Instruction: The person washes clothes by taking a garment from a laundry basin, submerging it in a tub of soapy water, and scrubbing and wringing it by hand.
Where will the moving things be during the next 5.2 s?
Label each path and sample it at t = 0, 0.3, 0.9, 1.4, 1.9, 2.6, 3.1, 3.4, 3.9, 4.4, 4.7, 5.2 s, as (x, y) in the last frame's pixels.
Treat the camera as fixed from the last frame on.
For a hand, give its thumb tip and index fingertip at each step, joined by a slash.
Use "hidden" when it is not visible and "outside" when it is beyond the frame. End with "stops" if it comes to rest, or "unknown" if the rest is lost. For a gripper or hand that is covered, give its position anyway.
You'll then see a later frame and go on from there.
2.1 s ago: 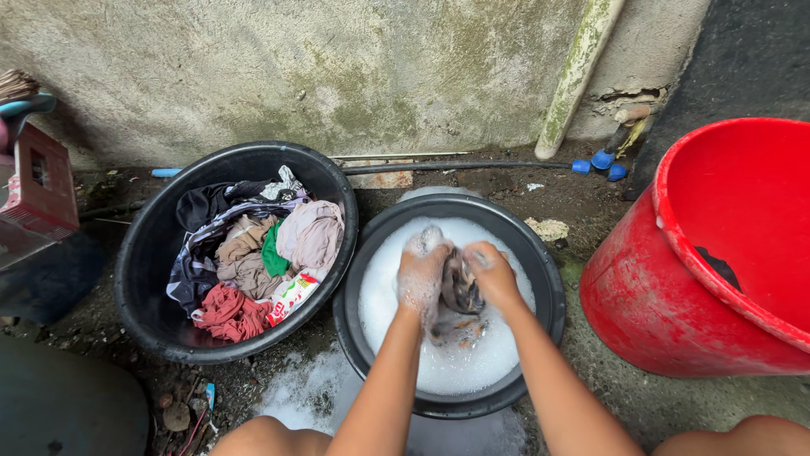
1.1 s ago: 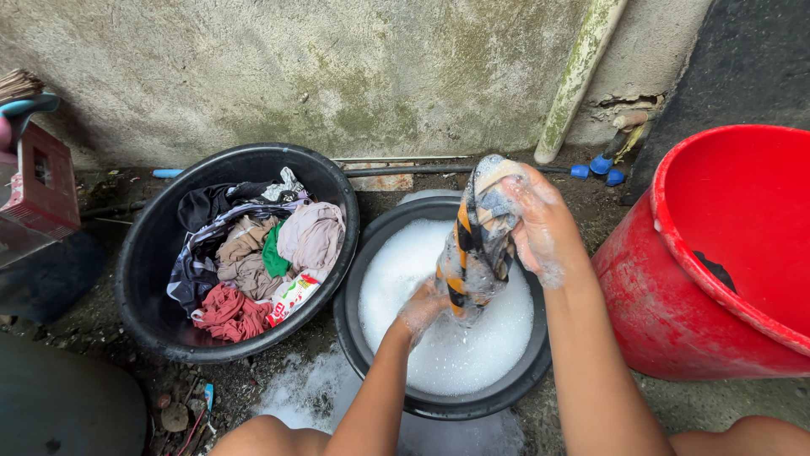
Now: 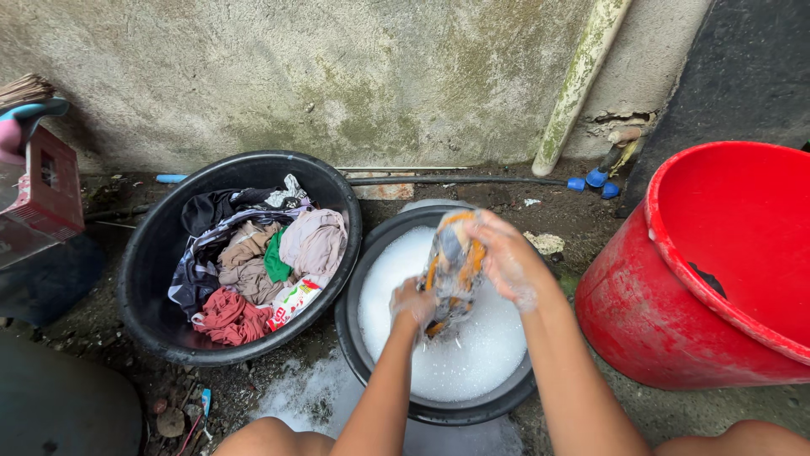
gray and orange striped garment: (452, 269) (465, 269) (462, 290) (441, 298) (457, 256) (450, 282) (456, 275) (466, 269) (452, 283) (443, 277) (454, 275) (438, 275)
left hand: (436, 285)/(421, 281) (430, 278)/(432, 270) (451, 237)/(473, 253) (423, 246)/(438, 261) (466, 291)/(415, 258) (422, 251)/(438, 243) (436, 286)/(432, 260) (416, 266)/(426, 266) (433, 232)/(458, 245) (407, 232)/(414, 238) (394, 235)/(391, 245) (441, 247)/(418, 246)
right hand: (468, 226)/(457, 223) (502, 203)/(490, 202) (440, 293)/(432, 300) (452, 273)/(438, 275) (491, 208)/(485, 202) (494, 222)/(489, 224) (480, 231)/(471, 228) (520, 212)/(509, 209) (452, 274)/(441, 284) (488, 240)/(472, 237) (540, 235)/(536, 228) (441, 287)/(441, 266)

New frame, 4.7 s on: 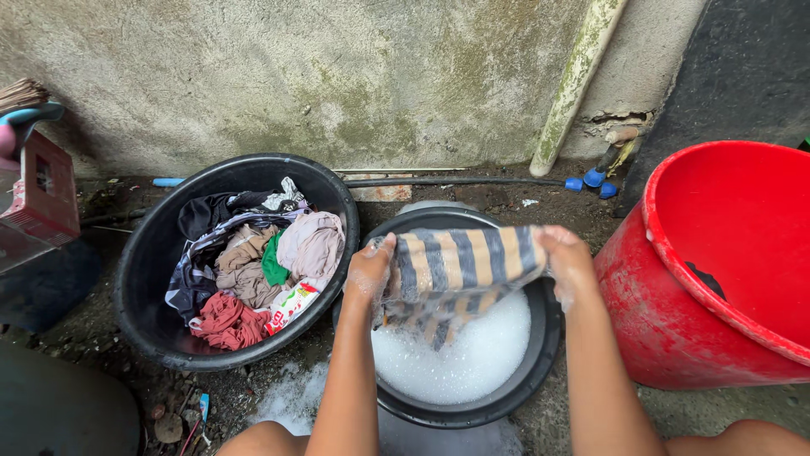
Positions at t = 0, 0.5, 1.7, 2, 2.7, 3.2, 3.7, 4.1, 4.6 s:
gray and orange striped garment: (453, 276) (436, 276) (448, 306) (451, 299) (439, 306) (457, 312) (462, 305) (434, 301) (440, 308)
left hand: (392, 237)/(390, 247) (440, 249)/(417, 248) (456, 269)/(426, 254) (460, 270)/(451, 265) (419, 274)/(431, 276) (440, 270)/(439, 264) (463, 272)/(461, 275) (382, 248)/(402, 253) (427, 278)/(446, 268)
right hand: (539, 236)/(534, 229) (440, 289)/(439, 268) (470, 264)/(466, 259) (461, 262)/(458, 248) (399, 290)/(401, 288) (480, 256)/(486, 253) (469, 253)/(464, 251) (470, 288)/(460, 266) (433, 273)/(437, 264)

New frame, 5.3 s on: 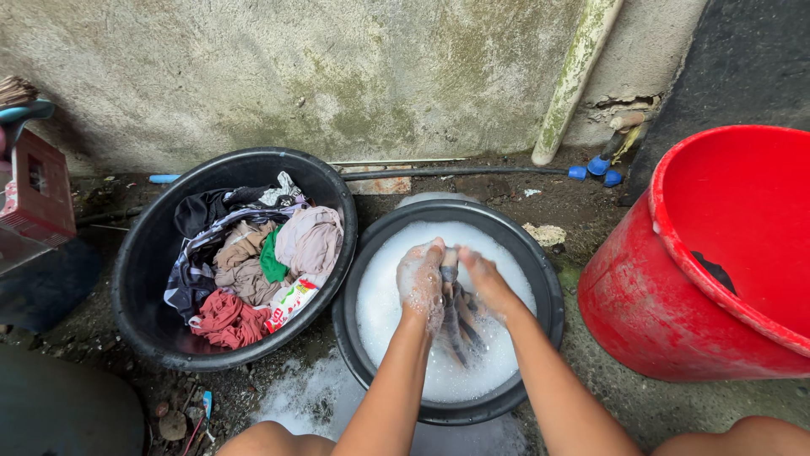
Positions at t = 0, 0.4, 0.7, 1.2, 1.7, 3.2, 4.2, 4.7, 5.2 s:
gray and orange striped garment: (454, 301) (449, 294) (432, 300) (461, 312) (460, 310) (427, 284) (419, 296) (423, 299) (416, 297)
left hand: (439, 240)/(447, 251) (404, 252)/(419, 253) (435, 269)/(446, 272) (462, 278)/(464, 284) (473, 268)/(479, 288) (405, 253)/(410, 258) (411, 281)/(422, 286) (415, 259)/(414, 261) (422, 268)/(417, 279)
right hand: (464, 250)/(456, 245) (474, 264)/(454, 248) (412, 274)/(433, 291) (466, 258)/(479, 252) (469, 248)/(461, 253) (468, 258)/(462, 261) (400, 257)/(402, 257) (441, 260)/(444, 275) (434, 249)/(430, 261)

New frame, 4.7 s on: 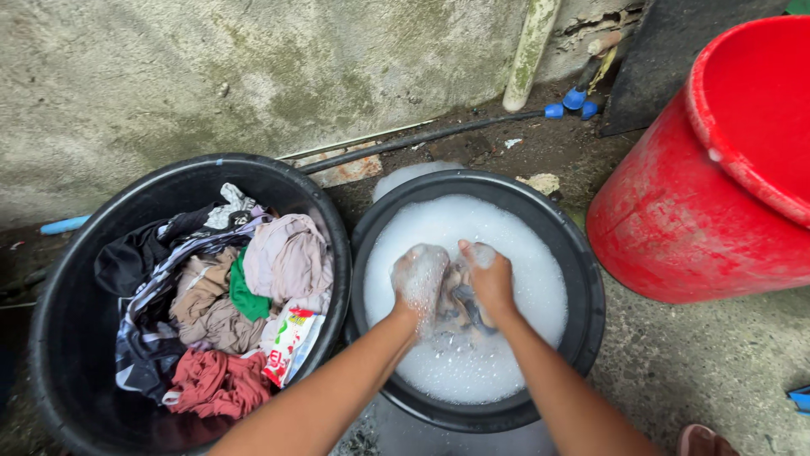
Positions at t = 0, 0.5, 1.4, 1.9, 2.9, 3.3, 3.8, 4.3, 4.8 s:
gray and orange striped garment: (457, 300) (454, 303) (458, 298) (450, 303) (476, 325) (472, 318) (468, 338) (490, 340) (464, 305)
left hand: (440, 257)/(438, 260) (458, 268)/(454, 283) (452, 254)/(443, 268) (392, 262)/(402, 264) (435, 267)/(433, 275) (407, 263)/(414, 270) (482, 286)/(442, 280) (483, 311)/(464, 286) (492, 250)/(478, 263)
right hand: (462, 248)/(467, 262) (456, 238)/(451, 253) (462, 261)/(453, 254) (495, 280)/(495, 263) (490, 288)/(483, 287) (503, 307)/(488, 274) (441, 303)/(446, 293) (490, 277)/(495, 277) (475, 303)/(476, 277)

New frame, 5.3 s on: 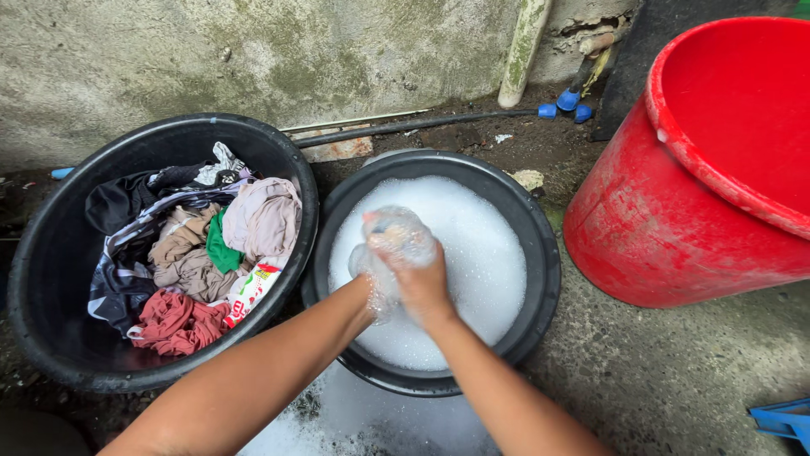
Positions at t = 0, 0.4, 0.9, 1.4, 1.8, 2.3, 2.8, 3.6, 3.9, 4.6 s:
gray and orange striped garment: (392, 260) (427, 286) (421, 260) (393, 266) (408, 264) (420, 243) (418, 268) (408, 278) (411, 230) (418, 232)
left hand: (406, 218)/(419, 233) (429, 235)/(417, 233) (433, 244)/(425, 248) (365, 198)/(392, 235) (409, 220)/(425, 243) (368, 173)/(367, 178) (380, 330)/(378, 306) (404, 281)/(401, 280) (430, 174)/(429, 177) (372, 206)/(401, 238)
right hand: (383, 252)/(389, 230) (431, 240)/(431, 231) (427, 222)/(415, 221) (418, 250)/(420, 215) (387, 244)/(399, 227) (482, 216)/(481, 206) (446, 309)/(456, 285) (424, 301)/(424, 250) (378, 271)/(411, 214) (460, 209)/(431, 201)

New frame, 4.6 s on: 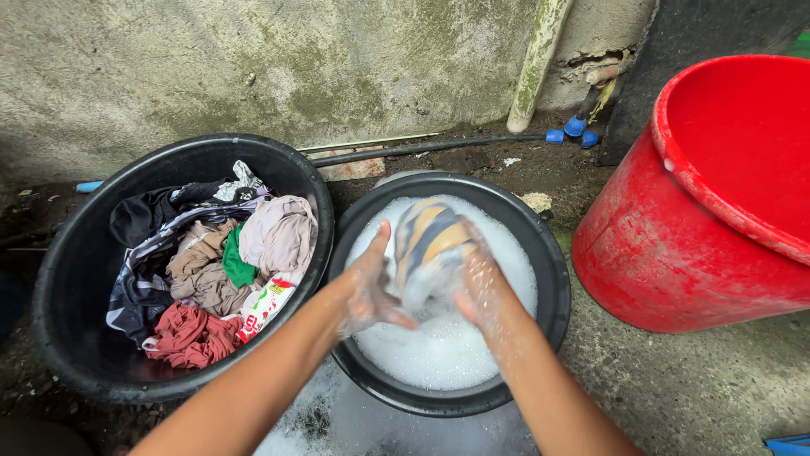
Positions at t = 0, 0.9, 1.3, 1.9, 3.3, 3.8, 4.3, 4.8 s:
gray and orange striped garment: (430, 251) (449, 252) (448, 249) (436, 278) (423, 261) (429, 271) (434, 268) (438, 296)
left hand: (387, 225)/(412, 257) (394, 237)/(434, 242) (405, 217)/(408, 229) (441, 262)/(424, 254) (384, 224)/(413, 244) (414, 245)/(404, 243) (438, 260)/(451, 264) (463, 310)/(449, 280)
right hand: (470, 230)/(443, 222) (514, 226)/(458, 209) (484, 224)/(461, 218) (420, 264)/(408, 273) (432, 248)/(437, 235) (456, 234)/(411, 247) (443, 235)/(424, 205) (420, 254)/(415, 239)

